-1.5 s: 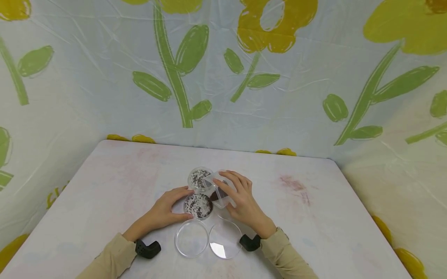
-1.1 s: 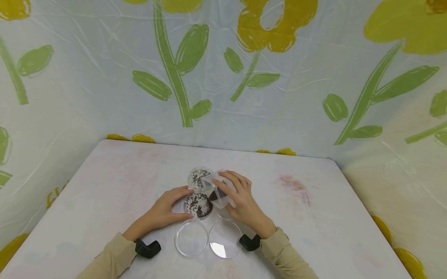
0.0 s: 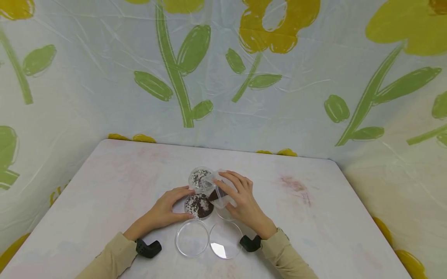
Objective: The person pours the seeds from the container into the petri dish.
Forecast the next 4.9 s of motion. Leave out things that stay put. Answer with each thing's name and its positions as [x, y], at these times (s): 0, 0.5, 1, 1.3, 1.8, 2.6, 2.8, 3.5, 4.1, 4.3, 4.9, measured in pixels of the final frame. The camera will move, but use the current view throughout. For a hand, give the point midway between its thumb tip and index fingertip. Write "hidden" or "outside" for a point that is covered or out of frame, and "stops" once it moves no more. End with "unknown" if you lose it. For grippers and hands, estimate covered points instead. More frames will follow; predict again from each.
clear plastic seed container: [220, 190] [223, 186] [240, 175] [248, 174] [254, 172] stops
right hand: [228, 190] [235, 184] [252, 175] [261, 173] [270, 171] [272, 171] [277, 172] [266, 168] [241, 195] [242, 202] [239, 207]

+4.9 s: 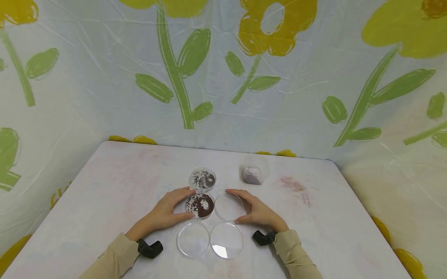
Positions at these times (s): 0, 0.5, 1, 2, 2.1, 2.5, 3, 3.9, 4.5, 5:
clear petri dish lid: [229, 207] [229, 206] [229, 204] [227, 205] [227, 205] [229, 201] [225, 201] [208, 199] [200, 204] [197, 205]
right hand: [239, 207] [239, 206] [240, 204] [237, 201] [236, 201] [239, 198] [233, 199] [213, 199] [202, 206] [198, 208]

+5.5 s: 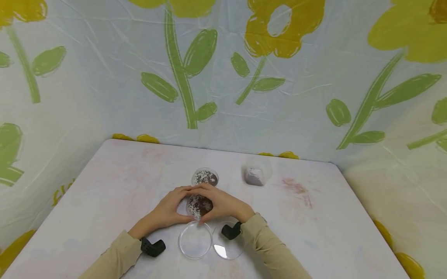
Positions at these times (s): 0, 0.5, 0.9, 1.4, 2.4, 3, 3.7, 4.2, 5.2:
clear plastic seed container: [256, 172] [256, 172] [256, 172] [256, 172] [257, 172] [258, 171] [252, 164] [234, 181] [213, 212]
left hand: [202, 205] [198, 205] [185, 228] [193, 242] [197, 238] stops
right hand: [200, 209] [206, 203] [228, 181] [266, 159] [271, 169] [269, 170] [261, 163] [242, 181] [222, 209]

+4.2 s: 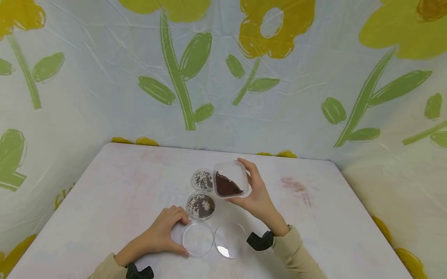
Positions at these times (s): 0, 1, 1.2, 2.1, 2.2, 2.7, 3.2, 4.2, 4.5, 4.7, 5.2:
clear plastic seed container: [231, 180] [211, 211] [209, 214] [208, 214] [207, 214] [206, 215] [206, 215] [208, 212] [209, 211] [211, 210] [222, 202]
right hand: [239, 179] [220, 208] [223, 210] [219, 213] [217, 212] [218, 215] [218, 218] [222, 215] [224, 214] [224, 210] [229, 200]

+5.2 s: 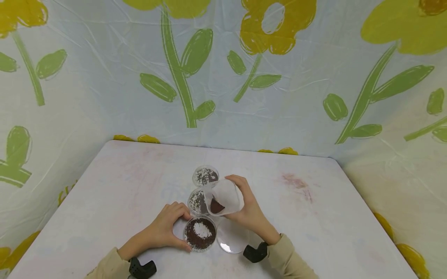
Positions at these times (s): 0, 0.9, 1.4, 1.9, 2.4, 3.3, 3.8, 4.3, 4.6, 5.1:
clear plastic seed container: [223, 198] [252, 179] stops
clear petri dish lid: [233, 236] [233, 236] [233, 236] [233, 236] [233, 236] [232, 232] [231, 229] [223, 228] [211, 229] [202, 232]
right hand: [230, 196] [264, 178] [267, 177] [276, 174] [258, 190] [238, 231] [238, 223] [231, 222] [221, 225] [207, 233]

